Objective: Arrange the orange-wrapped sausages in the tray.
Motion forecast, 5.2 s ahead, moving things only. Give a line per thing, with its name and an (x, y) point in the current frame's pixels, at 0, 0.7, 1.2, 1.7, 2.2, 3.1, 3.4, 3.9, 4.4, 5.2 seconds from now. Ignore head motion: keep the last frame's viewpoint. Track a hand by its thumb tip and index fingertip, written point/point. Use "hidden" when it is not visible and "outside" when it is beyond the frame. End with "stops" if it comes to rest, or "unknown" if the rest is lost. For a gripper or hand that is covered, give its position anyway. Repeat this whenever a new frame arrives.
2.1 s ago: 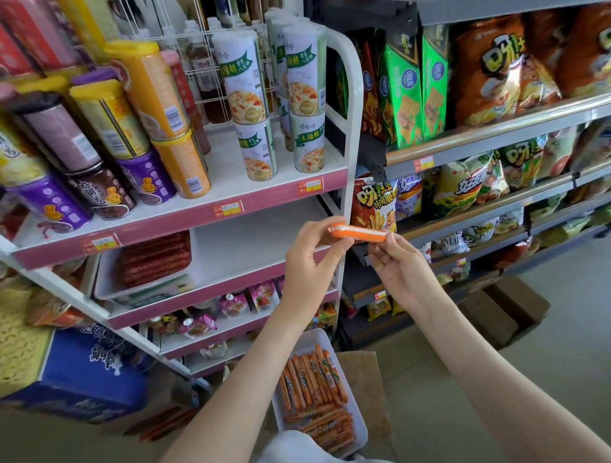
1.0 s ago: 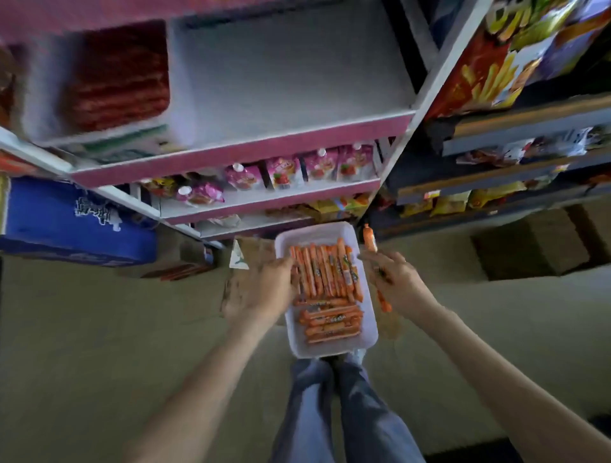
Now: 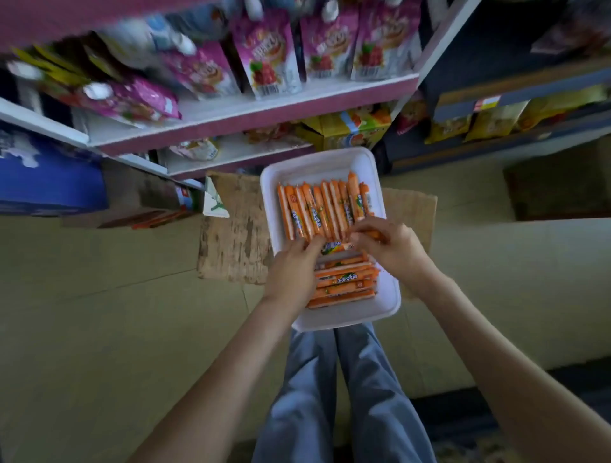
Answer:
orange-wrapped sausage: (336, 246) hidden hidden hidden hidden hidden hidden hidden (384, 240) (343, 202)

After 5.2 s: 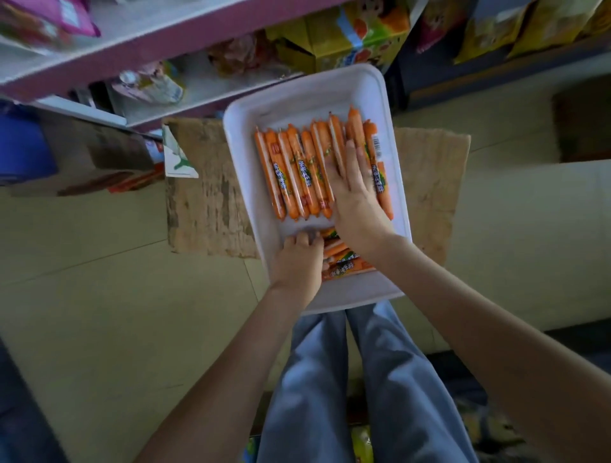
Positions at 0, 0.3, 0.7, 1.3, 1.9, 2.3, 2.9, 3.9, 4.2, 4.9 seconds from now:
orange-wrapped sausage: (330, 234) (353, 224) hidden hidden hidden hidden hidden hidden hidden (291, 188)
left hand: (323, 257)/(313, 229) (325, 235)/(326, 217) unknown
right hand: (336, 198)/(334, 147) (396, 209)/(382, 200) unknown

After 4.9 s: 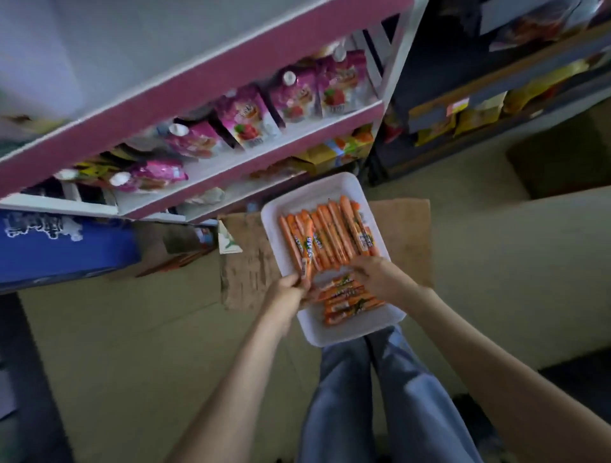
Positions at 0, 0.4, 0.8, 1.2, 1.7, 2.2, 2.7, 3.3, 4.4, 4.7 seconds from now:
orange-wrapped sausage: (308, 252) (308, 234) (306, 227) hidden hidden hidden hidden hidden hidden hidden
orange-wrapped sausage: (336, 284) (337, 281) (339, 258) (353, 204) hidden hidden hidden hidden hidden hidden
left hand: (308, 284)/(316, 281) (321, 255)/(316, 264) (312, 251)/(312, 252) (253, 178)/(249, 175) unknown
right hand: (353, 272)/(348, 267) (354, 288)/(348, 278) (359, 270)/(353, 257) (412, 239)/(402, 193) unknown

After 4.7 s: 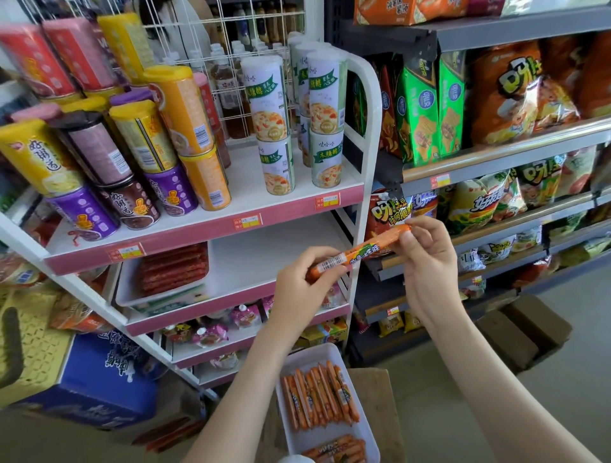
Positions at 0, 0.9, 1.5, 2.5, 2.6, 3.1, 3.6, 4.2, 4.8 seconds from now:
orange-wrapped sausage: (360, 252) (322, 283) (305, 383) (306, 378) (306, 378) hidden hidden hidden hidden
orange-wrapped sausage: hidden hidden hidden (331, 424) (333, 406) (326, 311) (312, 277) (319, 271) (321, 271)
left hand: (344, 265)/(342, 253) (304, 276)/(301, 277) (315, 392)/(312, 389) (323, 398)/(324, 396) (326, 398)/(328, 397) (290, 318)/(302, 316) (265, 281)/(270, 277) (329, 275)/(330, 271) (319, 279)/(312, 267)
right hand: (404, 232)/(405, 222) (354, 302)/(357, 304) (323, 404)/(325, 397) (336, 424)/(333, 418) (333, 406)/(332, 400) (357, 300)/(352, 303) (361, 265)/(349, 271) (331, 269)/(324, 258) (344, 255)/(337, 254)

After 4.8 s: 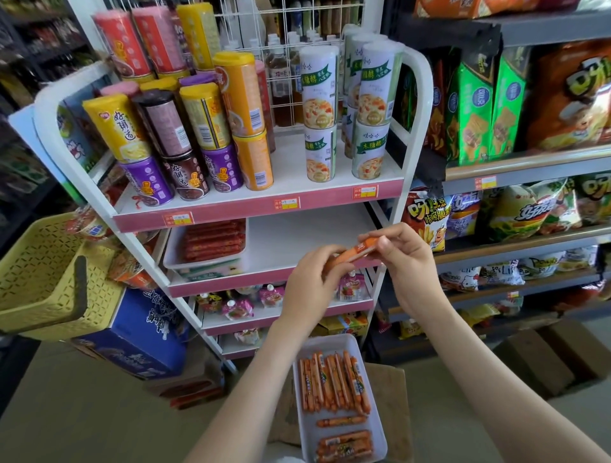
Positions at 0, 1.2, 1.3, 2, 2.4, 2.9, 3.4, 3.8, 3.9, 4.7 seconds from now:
orange-wrapped sausage: (354, 253) (352, 275) (346, 291) (322, 377) (328, 358) hidden hidden hidden hidden hidden
orange-wrapped sausage: (341, 421) (341, 421) (341, 421) (341, 421) (346, 388) (373, 282) (351, 231) (352, 231) (359, 220) (395, 230)
left hand: (351, 261)/(344, 249) (342, 312)/(346, 298) (339, 330)/(346, 316) (315, 400)/(319, 402) (333, 386)/(340, 373) (357, 288)/(362, 278) (347, 229)/(352, 220) (360, 220)/(362, 222) (372, 228)/(370, 229) (381, 237)/(379, 223)
right hand: (379, 239)/(372, 237) (352, 263)/(348, 263) (342, 283)/(339, 284) (350, 439)/(346, 425) (349, 391)/(348, 385) (394, 278)/(387, 273) (397, 229)/(392, 234) (384, 245)/(377, 246) (388, 233)/(385, 219) (447, 224)/(445, 232)

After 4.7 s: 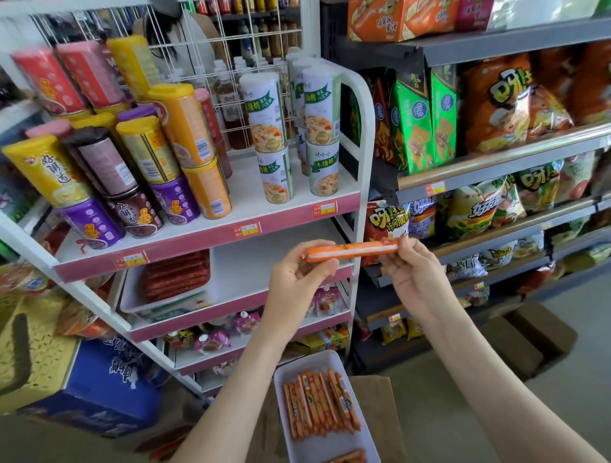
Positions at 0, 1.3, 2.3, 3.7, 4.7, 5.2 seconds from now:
orange-wrapped sausage: (351, 250) (350, 249) (333, 260) (303, 400) hidden hidden
orange-wrapped sausage: hidden hidden hidden (329, 450) (328, 360) (282, 284)
left hand: (338, 260)/(335, 245) (324, 263)/(329, 255) (340, 265)/(337, 254) (308, 425)/(304, 427) (318, 372)/(318, 384) (262, 272)/(262, 272)
right hand: (402, 237)/(400, 245) (386, 228)/(376, 230) (334, 262)/(330, 251) (338, 439)/(335, 432) (352, 372)/(342, 360) (328, 276)/(327, 277)

